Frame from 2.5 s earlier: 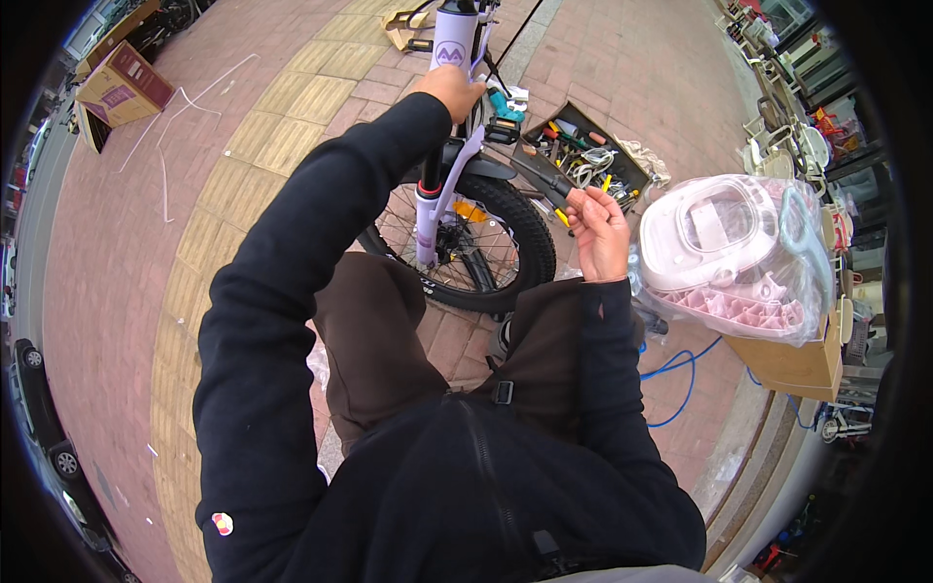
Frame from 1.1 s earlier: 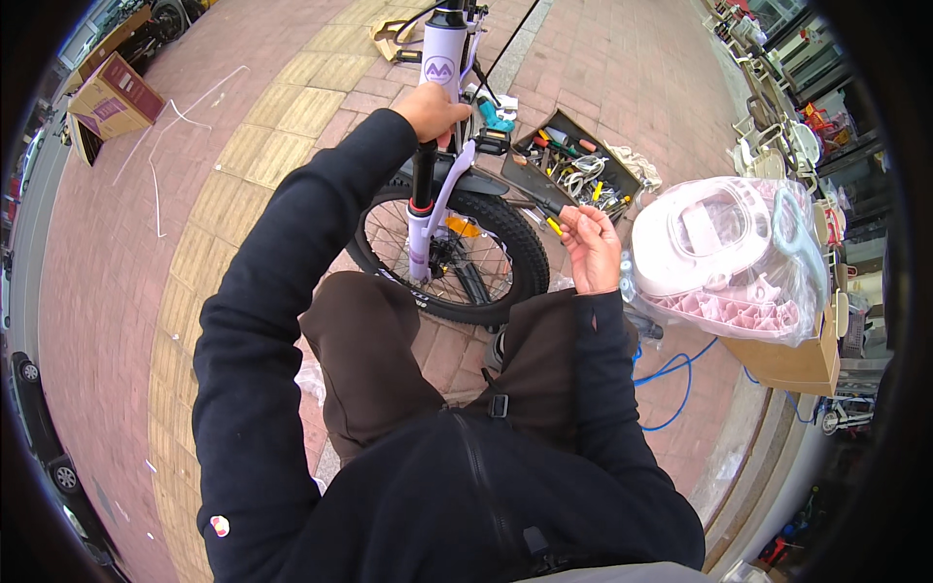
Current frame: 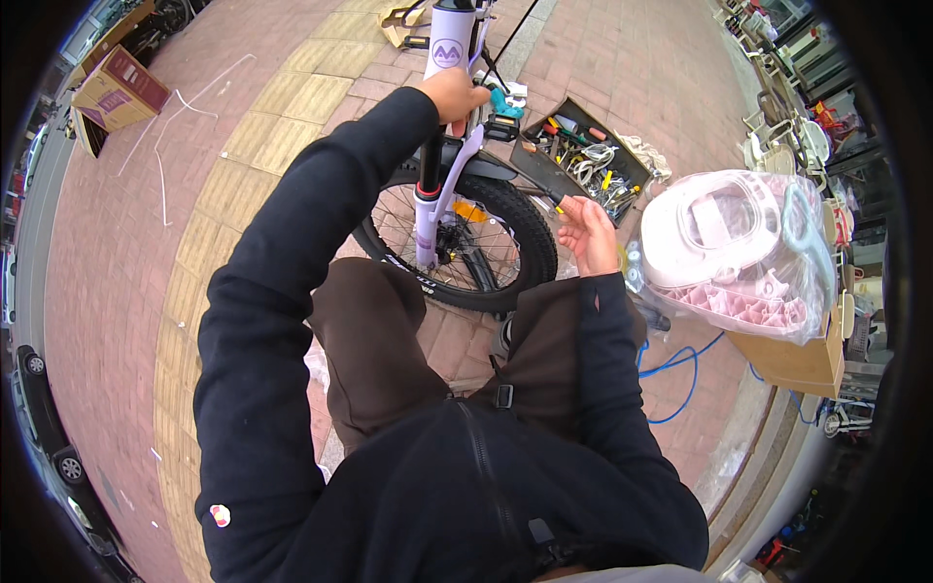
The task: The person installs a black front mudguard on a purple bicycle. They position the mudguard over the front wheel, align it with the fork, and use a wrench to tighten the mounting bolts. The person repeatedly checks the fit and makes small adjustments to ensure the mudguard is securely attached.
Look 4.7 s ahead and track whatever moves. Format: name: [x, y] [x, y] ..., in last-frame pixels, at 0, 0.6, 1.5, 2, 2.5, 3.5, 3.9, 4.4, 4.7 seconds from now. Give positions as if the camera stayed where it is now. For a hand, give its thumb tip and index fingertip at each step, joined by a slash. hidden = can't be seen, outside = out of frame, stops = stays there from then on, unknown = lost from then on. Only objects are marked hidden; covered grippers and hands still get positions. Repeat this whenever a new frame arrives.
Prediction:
silver open-end wrench: hidden hidden [342, 112] [357, 143] hidden hidden hidden hidden hidden
screwdriver with orange-red handle: [542, 191] [546, 195] [595, 182] [598, 177] [556, 197] [546, 192] stops
left hand: [486, 92]/[461, 116] [472, 121]/[450, 136] [306, 119]/[331, 127] [318, 144]/[331, 159] [455, 102]/[434, 120] [477, 95]/[449, 108] [480, 95]/[449, 111] [472, 103]/[447, 121] [485, 99]/[456, 119]
right hand: [587, 201]/[572, 198] [585, 204]/[572, 201] [618, 205]/[602, 195] [573, 220]/[572, 197] [568, 219]/[570, 205] [563, 210]/[565, 191] [559, 212]/[561, 192] [563, 215]/[566, 192] [565, 217]/[570, 193]

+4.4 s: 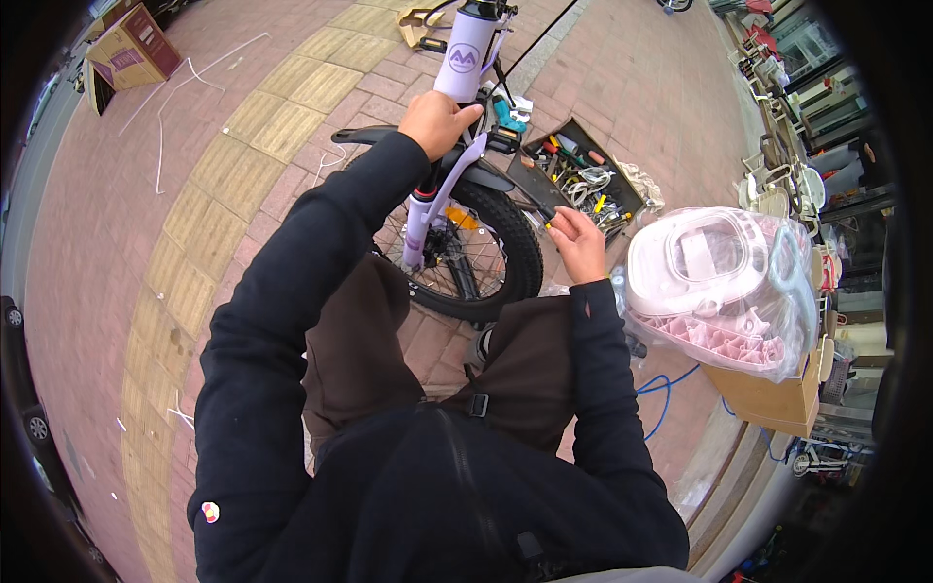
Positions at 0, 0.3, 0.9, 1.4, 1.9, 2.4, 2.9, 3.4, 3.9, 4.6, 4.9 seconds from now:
silver open-end wrench: hidden hidden hidden hidden hidden hidden [380, 116] [446, 130] [448, 114] [444, 131] [444, 129]
screwdriver with orange-red handle: [539, 208] [541, 208] [540, 203] [539, 204] [559, 210] [570, 214] stops
left hand: [480, 111]/[452, 125] [493, 109]/[461, 124] [483, 123]/[461, 133] [479, 132]/[466, 146] [479, 112]/[467, 124] [446, 88]/[445, 112] [345, 97]/[375, 109] [437, 105]/[445, 124] [448, 106]/[452, 135] [453, 129]/[458, 136] [453, 125]/[457, 133]
right hand: [553, 231]/[559, 210] [555, 234]/[563, 211] [558, 222]/[563, 202] [555, 226]/[561, 207] [571, 235]/[574, 212] stops

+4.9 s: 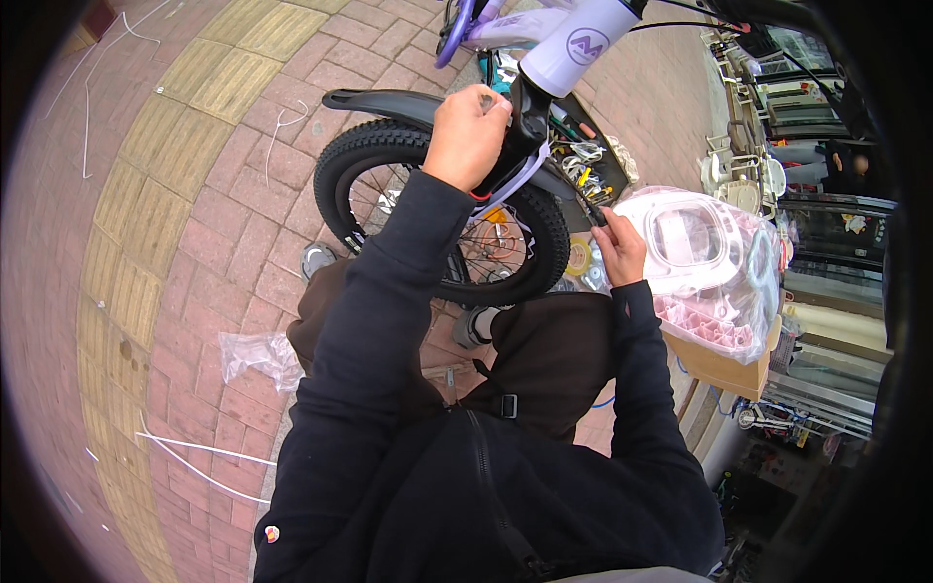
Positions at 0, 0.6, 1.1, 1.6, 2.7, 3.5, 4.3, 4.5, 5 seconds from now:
purple bicycle: [497, 163] [498, 164] [504, 164] [508, 164] [520, 166] [522, 169] [528, 194] stops
silver open-end wrench: [487, 105] [484, 103] [477, 106] [472, 109] [472, 118] [456, 107] [394, 89] [500, 205] [581, 251]
screwdriver with orange-red handle: [590, 207] [591, 207] [594, 205] [591, 205] [590, 210] [576, 203] [620, 271] [563, 321] [615, 226]
left hand: [503, 104]/[500, 112] [510, 102]/[504, 111] [504, 105]/[503, 126] [502, 107]/[497, 130] [504, 120]/[506, 131] [492, 110]/[497, 118] [391, 69]/[422, 76] [522, 219]/[526, 203] [466, 239]/[456, 189]
right hand: [594, 229]/[602, 209] [594, 229]/[602, 209] [594, 219]/[606, 207] [594, 218]/[606, 217] [586, 228]/[599, 224] [573, 223]/[582, 225] [616, 269]/[597, 264] [617, 312]/[589, 269] [591, 233]/[588, 218]

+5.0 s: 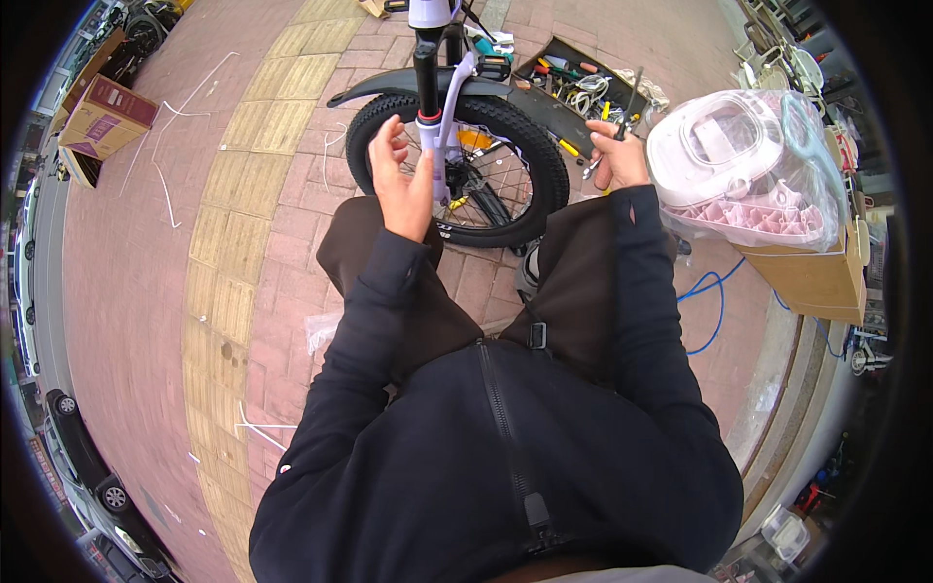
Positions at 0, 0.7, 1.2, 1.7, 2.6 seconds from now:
purple bicycle: [436, 99] [437, 96] [420, 78] [420, 76] [434, 94]
silver open-end wrench: [596, 165] [557, 159] [529, 155] stops
screwdriver with orange-red handle: [621, 131] [558, 158] [515, 177] stops
left hand: [432, 154]/[404, 119] [428, 117]/[413, 114] [354, 96]/[383, 91] [346, 97]/[381, 92] [478, 181]/[415, 143]
right hand: [591, 140]/[585, 129] [545, 120]/[538, 129] [453, 191]/[462, 186] [442, 192]/[455, 190] [518, 189]/[511, 189]

